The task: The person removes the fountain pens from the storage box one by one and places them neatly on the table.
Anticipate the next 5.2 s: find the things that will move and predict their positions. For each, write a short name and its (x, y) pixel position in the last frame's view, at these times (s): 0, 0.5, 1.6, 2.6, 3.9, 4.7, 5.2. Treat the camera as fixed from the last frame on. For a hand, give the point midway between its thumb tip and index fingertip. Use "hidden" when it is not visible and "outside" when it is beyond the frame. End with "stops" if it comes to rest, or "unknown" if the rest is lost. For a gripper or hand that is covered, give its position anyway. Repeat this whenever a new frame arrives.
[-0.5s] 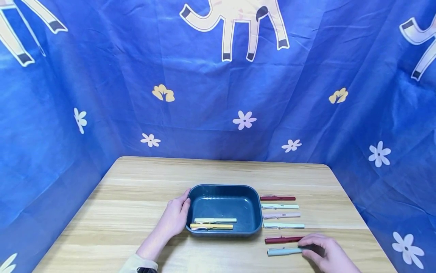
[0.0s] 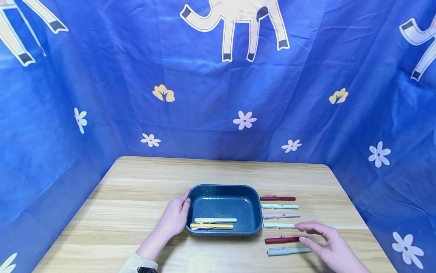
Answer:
pale green fountain pen: (215, 221) (215, 221) (215, 221) (215, 221) (213, 220) (212, 212) (214, 206)
right hand: (287, 234) (278, 226) (247, 210) (217, 207) (209, 218) (205, 211) (209, 205)

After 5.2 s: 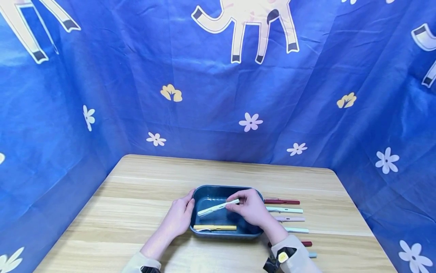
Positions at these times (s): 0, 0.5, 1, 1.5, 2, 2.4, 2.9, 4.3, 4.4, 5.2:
pale green fountain pen: (219, 207) (226, 202) (242, 203) (263, 212) (274, 224) (280, 239) (289, 252) (300, 268) stops
right hand: (214, 206) (224, 202) (241, 204) (262, 213) (274, 225) (280, 240) (290, 254) (300, 270) stops

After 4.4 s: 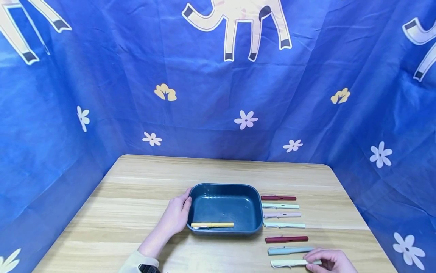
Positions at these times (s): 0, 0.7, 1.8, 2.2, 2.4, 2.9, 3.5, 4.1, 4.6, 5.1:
pale green fountain pen: (296, 263) (294, 265) (279, 271) stops
yellow fountain pen: (213, 225) (213, 225) (213, 225) (213, 225) (213, 225) (213, 225) (213, 225) (211, 225) (212, 218) (215, 213)
right hand: (295, 265) (294, 266) (277, 237) (264, 226) (249, 217) (227, 210) (211, 217) (209, 224) (211, 216) (210, 211)

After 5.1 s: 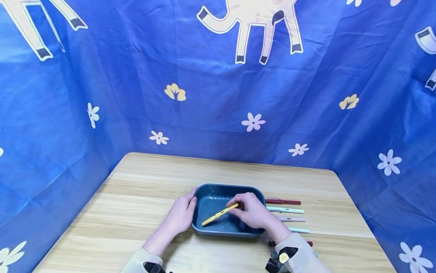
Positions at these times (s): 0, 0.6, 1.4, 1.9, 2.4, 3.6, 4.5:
yellow fountain pen: (221, 214) (227, 212) (250, 210) (268, 217) (282, 227) outside outside
right hand: (216, 211) (223, 210) (249, 210) (270, 219) (285, 232) outside outside

